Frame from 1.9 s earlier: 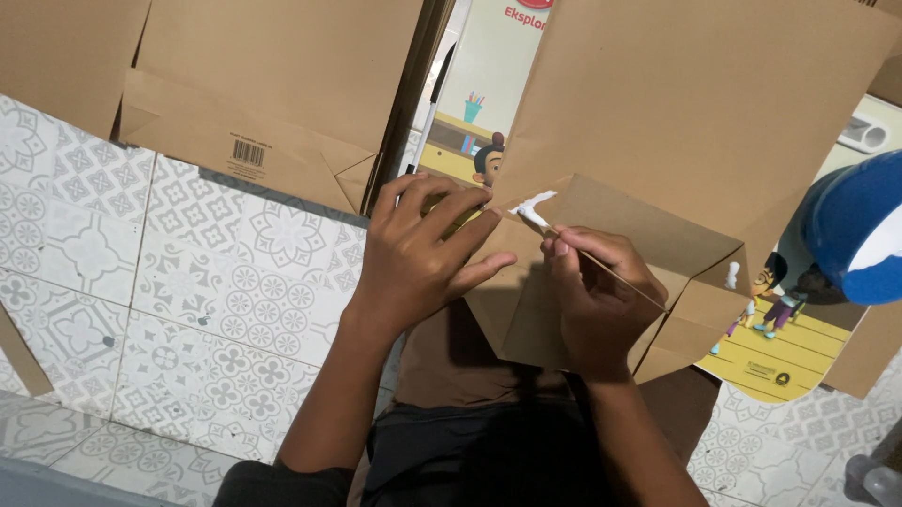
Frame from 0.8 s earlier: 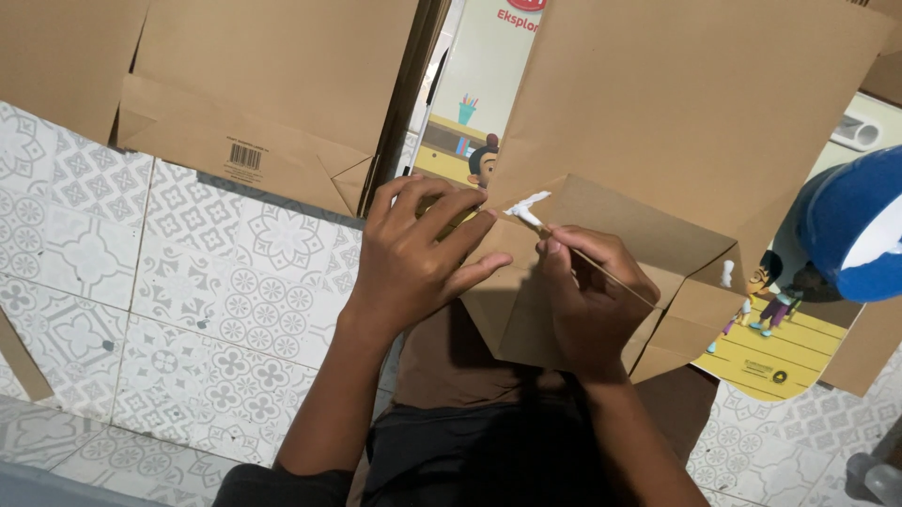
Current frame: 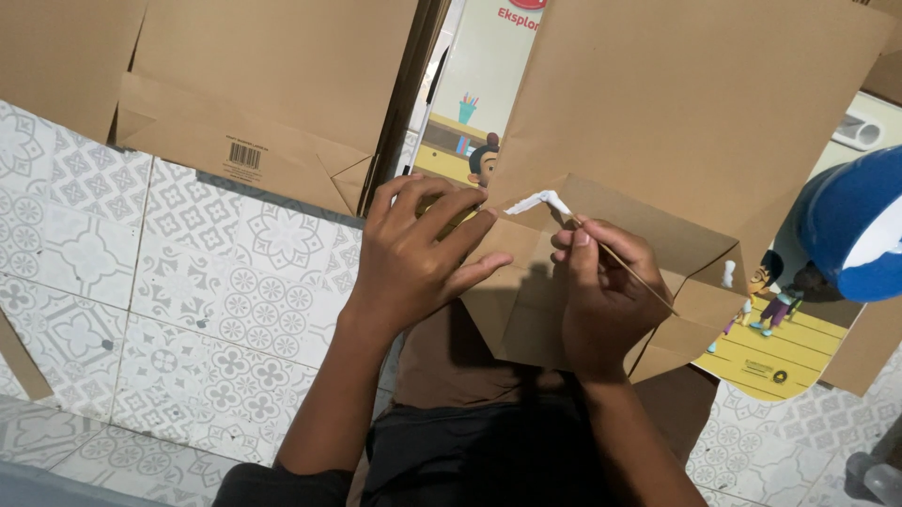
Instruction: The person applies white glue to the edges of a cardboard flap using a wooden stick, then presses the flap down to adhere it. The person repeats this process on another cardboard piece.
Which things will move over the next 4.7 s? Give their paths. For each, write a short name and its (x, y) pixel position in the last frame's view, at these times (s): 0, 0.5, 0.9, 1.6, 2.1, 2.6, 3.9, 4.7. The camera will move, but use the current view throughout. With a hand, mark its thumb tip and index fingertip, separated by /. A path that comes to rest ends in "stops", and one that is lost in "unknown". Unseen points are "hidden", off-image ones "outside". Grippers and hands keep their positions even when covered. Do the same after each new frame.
wooden glue stick: (612, 253) (648, 301) (821, 419) outside (883, 322) (865, 323) stops
brown paper bag: (665, 162) (665, 162) (665, 162) (665, 162) (665, 162) (665, 162) (661, 184) (657, 186)
left hand: (506, 256)/(483, 220) (507, 253)/(485, 214) (509, 241)/(488, 201) (510, 235)/(504, 176) (511, 233)/(506, 174) (512, 228)/(507, 169) (515, 234)/(502, 195) (507, 267)/(528, 212)
right hand: (585, 233)/(590, 224) (618, 283)/(626, 277) (787, 386)/(789, 397) outside (861, 316)/(878, 300) outside (693, 294)/(729, 259) (649, 326)/(662, 277)

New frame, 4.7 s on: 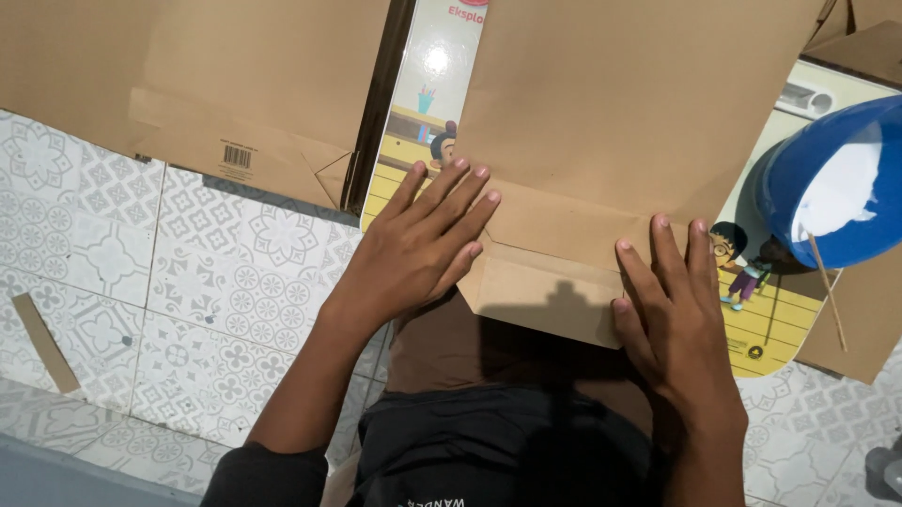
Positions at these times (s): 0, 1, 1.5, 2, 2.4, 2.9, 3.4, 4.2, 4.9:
left hand: (474, 243)/(489, 189) (525, 265)/(511, 205) (528, 260)/(548, 196) (550, 245)/(549, 172) (550, 240)/(589, 194) (575, 246)/(591, 187) (582, 280)/(614, 216) (584, 287)/(628, 232) (563, 282)/(561, 191)
right hand: (617, 298)/(622, 246) (560, 302)/(587, 239) (524, 283)/(577, 221) (563, 272)/(639, 219) (571, 268)/(653, 213) (558, 297)/(635, 239) (588, 277)/(676, 230) (580, 281)/(672, 230) (542, 280)/(625, 215)

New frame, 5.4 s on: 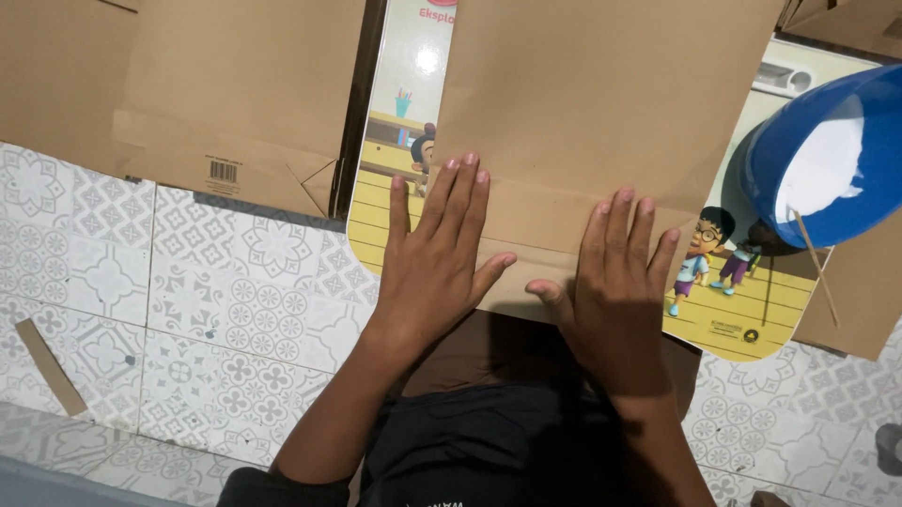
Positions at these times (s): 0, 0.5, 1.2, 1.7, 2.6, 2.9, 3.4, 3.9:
left hand: (513, 255)/(479, 170) (516, 254)/(465, 167) (575, 265)/(575, 193) (577, 231)/(556, 149) (607, 286)/(647, 228) (596, 299)/(641, 241) (599, 321)/(635, 234) (598, 323)/(635, 237)
right hand: (526, 282)/(603, 206) (549, 277)/(633, 215) (576, 268)/(666, 211) (537, 318)/(614, 248) (591, 275)/(676, 215) (591, 275)/(676, 215) (581, 303)/(647, 237) (592, 279)/(675, 218)

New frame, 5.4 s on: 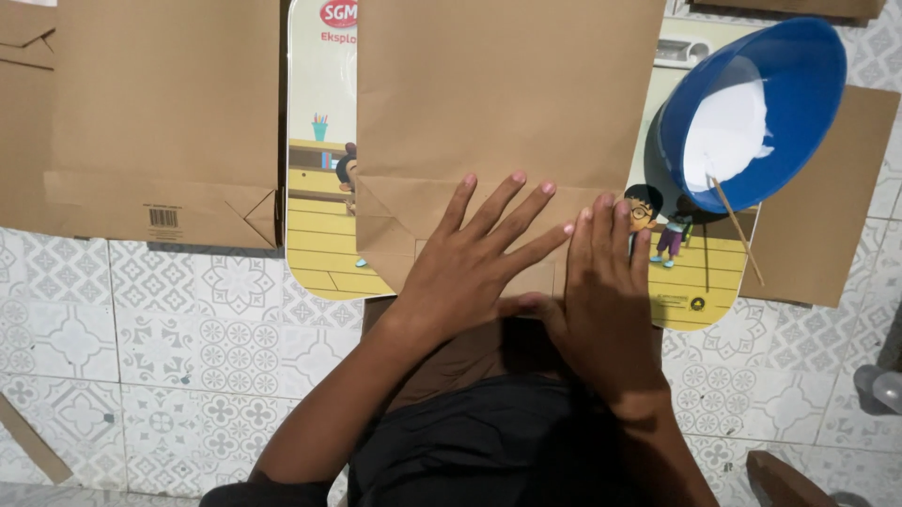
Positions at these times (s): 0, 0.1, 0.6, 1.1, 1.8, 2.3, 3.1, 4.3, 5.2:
left hand: (546, 306)/(572, 220) (545, 308)/(572, 225) (554, 311)/(558, 208) (518, 283)/(498, 182) (426, 253)/(410, 182) (381, 244)/(376, 177) (415, 238)/(395, 180) (502, 234)/(511, 169) (534, 257)/(559, 210)
right hand: (518, 294)/(589, 217) (526, 280)/(600, 203) (527, 286)/(587, 212) (503, 315)/(559, 235) (433, 270)/(427, 204) (405, 281)/(401, 206) (420, 307)/(418, 233) (541, 252)/(586, 189) (541, 256)/(596, 195)

